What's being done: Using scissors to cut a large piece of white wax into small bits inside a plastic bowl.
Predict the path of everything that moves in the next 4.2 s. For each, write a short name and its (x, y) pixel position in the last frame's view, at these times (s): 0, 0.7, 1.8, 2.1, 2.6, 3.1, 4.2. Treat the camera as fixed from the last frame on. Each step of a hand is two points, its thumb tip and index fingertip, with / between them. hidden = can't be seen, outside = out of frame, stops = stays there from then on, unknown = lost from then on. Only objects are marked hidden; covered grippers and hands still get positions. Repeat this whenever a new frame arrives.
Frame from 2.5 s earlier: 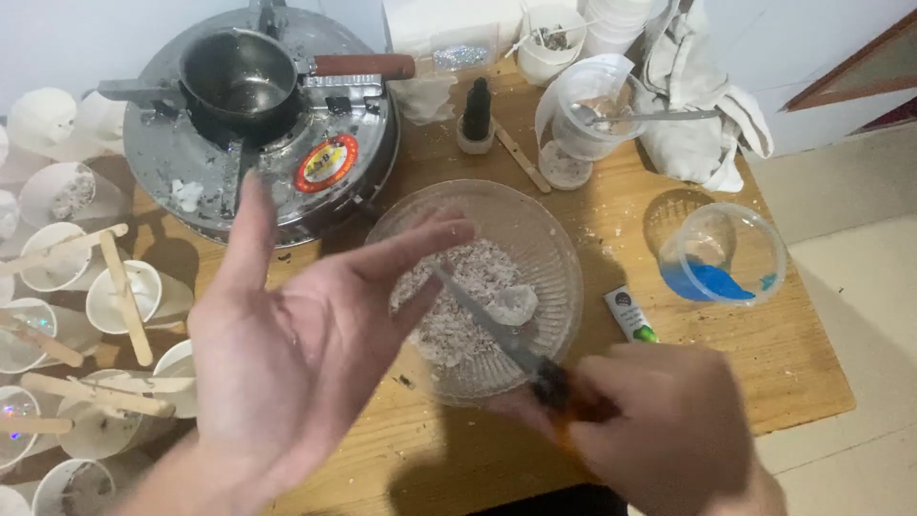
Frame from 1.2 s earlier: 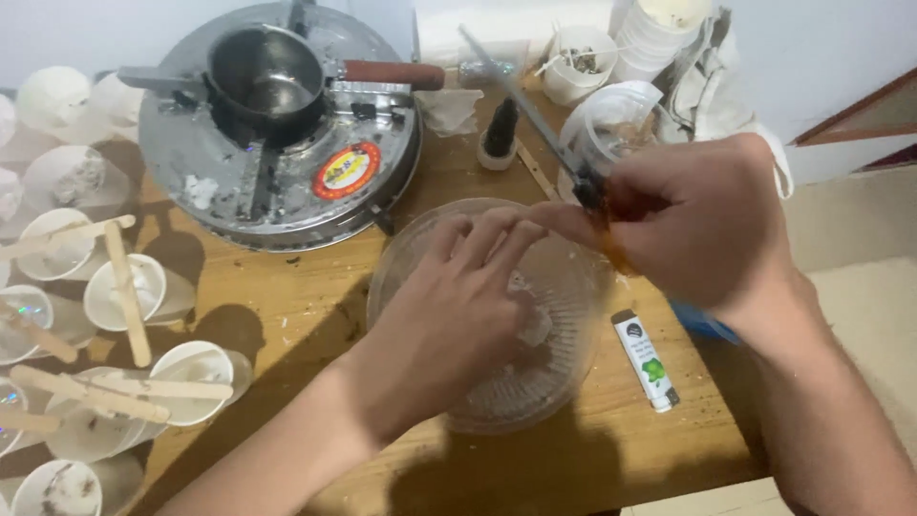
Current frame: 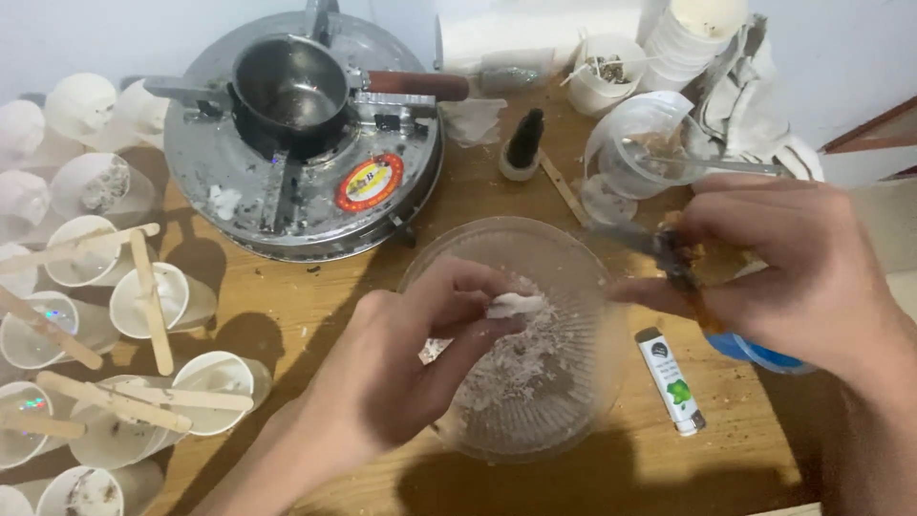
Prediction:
orange-handled scissors: (662, 249) (625, 378) (600, 426) (582, 419) (578, 415) (589, 424) (602, 432)
speckled white wax chunk: (516, 305) (510, 316) (495, 350) (491, 362) (461, 323) (495, 360) (495, 360)
left hand: (505, 327)/(510, 295) (503, 328)/(499, 306) (504, 352)/(493, 339) (505, 353)/(492, 344) (479, 321)/(453, 307) (507, 355)/(485, 346) (501, 358)/(485, 350)
right hand: (615, 306)/(704, 276) (593, 413)/(670, 420) (557, 490)/(666, 481) (542, 478)/(660, 469) (590, 456)/(663, 476) (555, 482)/(663, 468) (574, 484)/(675, 499)

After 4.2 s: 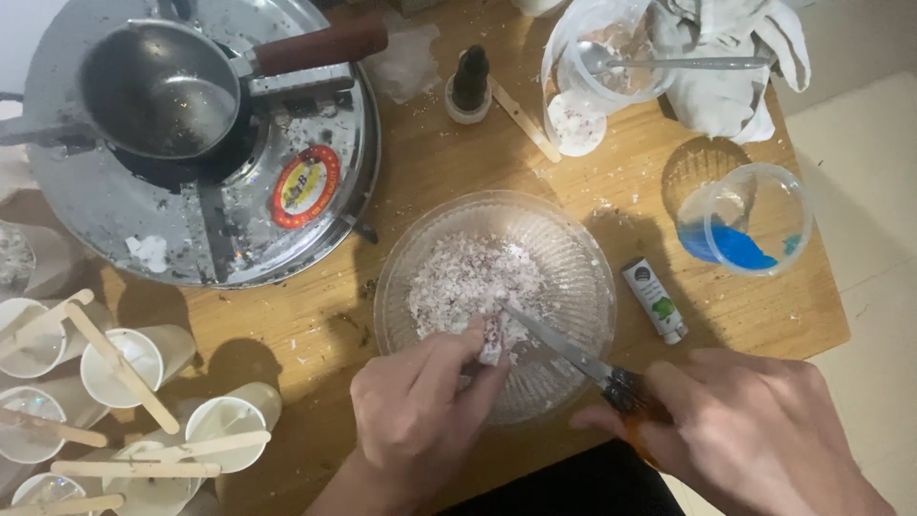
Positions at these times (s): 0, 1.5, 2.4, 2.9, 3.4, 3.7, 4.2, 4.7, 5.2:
orange-handled scissors: (602, 374) (584, 377) (582, 375) (589, 377) (596, 371) (591, 374) (634, 274) (614, 278) (659, 277)
clear ribbed plastic bowl: (496, 305) (496, 305) (496, 305) (496, 305) (496, 305) (496, 305) (503, 296) (501, 291) (509, 289)
left hand: (498, 346)/(481, 345) (486, 338)/(465, 321) (480, 331)/(471, 323) (496, 368)/(489, 338) (494, 362)/(486, 323) (481, 358)/(480, 320) (472, 339)/(479, 339) (476, 324)/(462, 348) (476, 331)/(470, 367)
right hand: (583, 426)/(672, 421) (571, 439)/(634, 406) (563, 431)/(635, 418) (567, 457)/(634, 407) (581, 434)/(651, 422) (568, 453)/(637, 410) (644, 323)/(775, 319) (679, 279)/(726, 328) (671, 336)/(744, 311)

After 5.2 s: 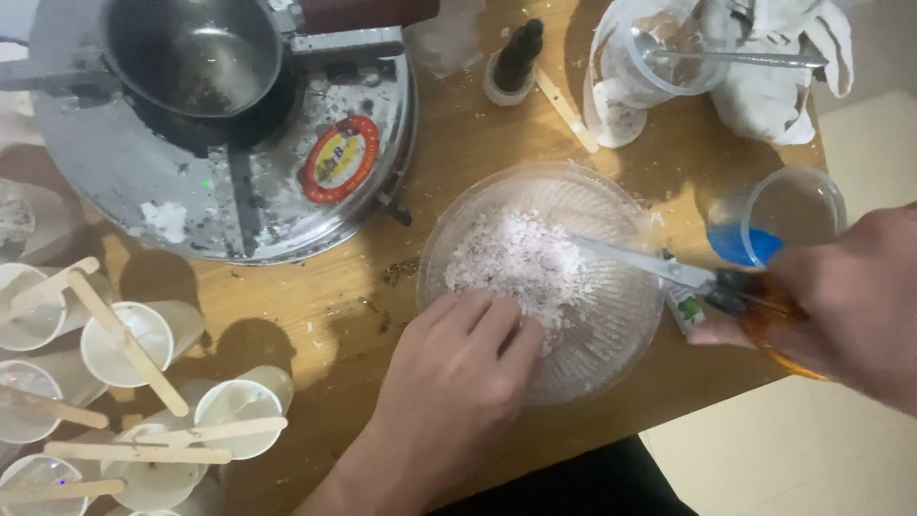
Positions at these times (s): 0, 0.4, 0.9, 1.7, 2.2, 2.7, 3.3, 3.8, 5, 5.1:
orange-handled scissors: (691, 277) (663, 270) (655, 271) (642, 280) (637, 277) (650, 275) (646, 272) (649, 271) (671, 260) (663, 243)
right hand: (702, 338)/(776, 316) (681, 304)/(794, 299) (746, 277)/(789, 302) (673, 307)/(771, 311) (785, 281)/(776, 319) (704, 302)/(782, 298) (712, 300)/(766, 295) (728, 281)/(775, 296) (687, 274)/(794, 230) (705, 244)/(783, 240)

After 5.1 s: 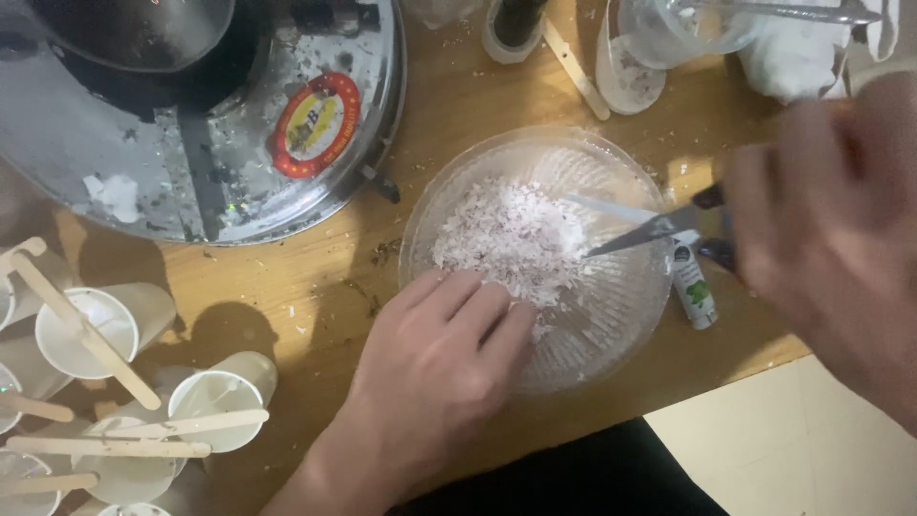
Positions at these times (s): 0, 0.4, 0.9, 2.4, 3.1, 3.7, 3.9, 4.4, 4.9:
orange-handled scissors: (676, 222) (673, 212) (644, 215) (608, 333) (603, 343) (608, 348) (621, 327) (601, 317) (610, 325)
speckled white wax chunk: hidden hidden hidden (534, 307) (527, 318) (501, 293) (511, 298) (563, 308) (549, 300)
clear ribbed plastic bowl: (536, 259) (528, 253) (526, 256) (520, 235) stops
left hand: (508, 295)/(496, 345) (497, 302)/(494, 329) (501, 303)/(481, 335) (540, 313)/(525, 300) (516, 325)/(515, 312) (506, 302)/(487, 291) (517, 297)/(508, 286) (555, 329)/(553, 293) (542, 328)/(536, 287)
right hand: (724, 224)/(815, 223) (818, 149)/(858, 247) (755, 150)/(824, 234) (572, 414)/(650, 381) (570, 397)/(671, 398) (577, 396)/(686, 414) (587, 405)/(668, 368) (560, 399)/(655, 370) (583, 382)/(662, 381)

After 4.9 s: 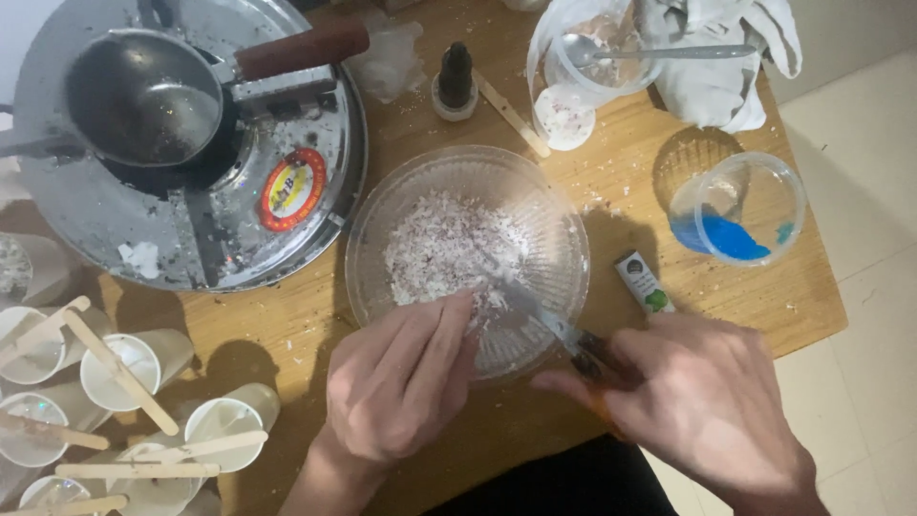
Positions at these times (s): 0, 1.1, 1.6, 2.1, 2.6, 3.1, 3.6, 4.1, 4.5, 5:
speckled white wax chunk: (477, 310) (474, 316) (473, 306) (465, 309) (458, 302) (473, 309) (460, 302) (466, 307) (460, 302) (458, 302)
left hand: (471, 332)/(468, 300) (473, 333)/(461, 305) (471, 319)/(465, 302) (460, 325)/(453, 305) (456, 314)/(447, 292) (469, 326)/(460, 303) (458, 324)/(446, 296) (457, 325)/(449, 299) (448, 310)/(446, 294) (444, 305)/(446, 297)
right hand: (547, 387)/(618, 382) (527, 407)/(620, 378) (545, 379)/(613, 378) (544, 405)/(618, 381) (541, 402)/(616, 388) (533, 413)/(625, 385) (539, 393)/(617, 382) (531, 419)/(615, 389) (536, 398)/(603, 387) (536, 401)/(621, 388)

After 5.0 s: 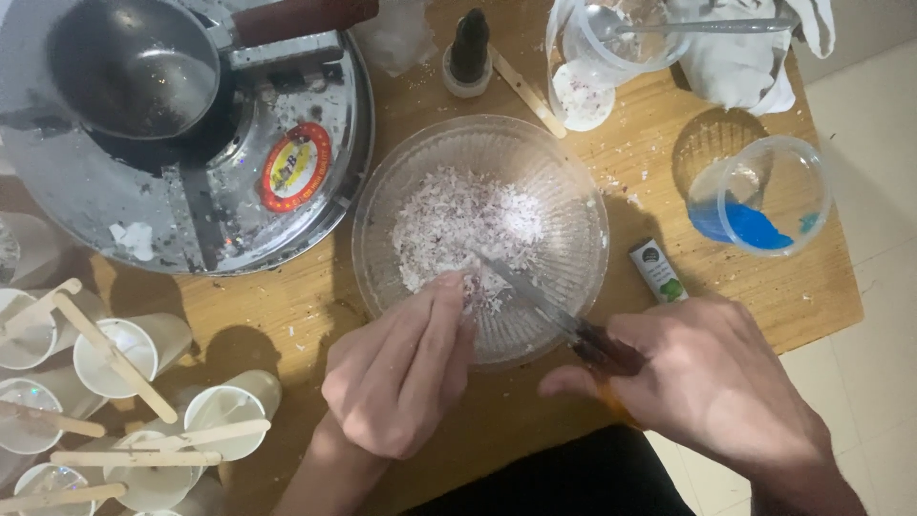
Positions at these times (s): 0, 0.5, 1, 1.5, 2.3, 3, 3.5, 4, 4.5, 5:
orange-handled scissors: (565, 322) (565, 331) (656, 290) (604, 201) (548, 222) (541, 281) (540, 274) (614, 245) (680, 285) (651, 313)
speckled white wax chunk: (470, 291) (482, 292) (419, 273) (395, 265) (385, 267) (382, 267) (379, 264) (379, 264) hidden hidden
left hand: (455, 294)/(458, 285) (475, 302)/(469, 293) (405, 284)/(411, 273) (376, 259)/(378, 262) (367, 269)/(370, 258) (373, 269)/(365, 253) (373, 265)/(364, 252) (370, 272)/(363, 254) (503, 320)/(447, 277) (496, 340)/(482, 309)
right hand: (546, 393)/(634, 381) (541, 415)/(637, 390) (634, 364)/(725, 350) (697, 197)/(727, 214) (671, 126)/(686, 203) (683, 229)/(684, 317) (689, 229)/(680, 320) (725, 178)/(758, 211) (701, 364)/(747, 323) (675, 402)/(729, 338)

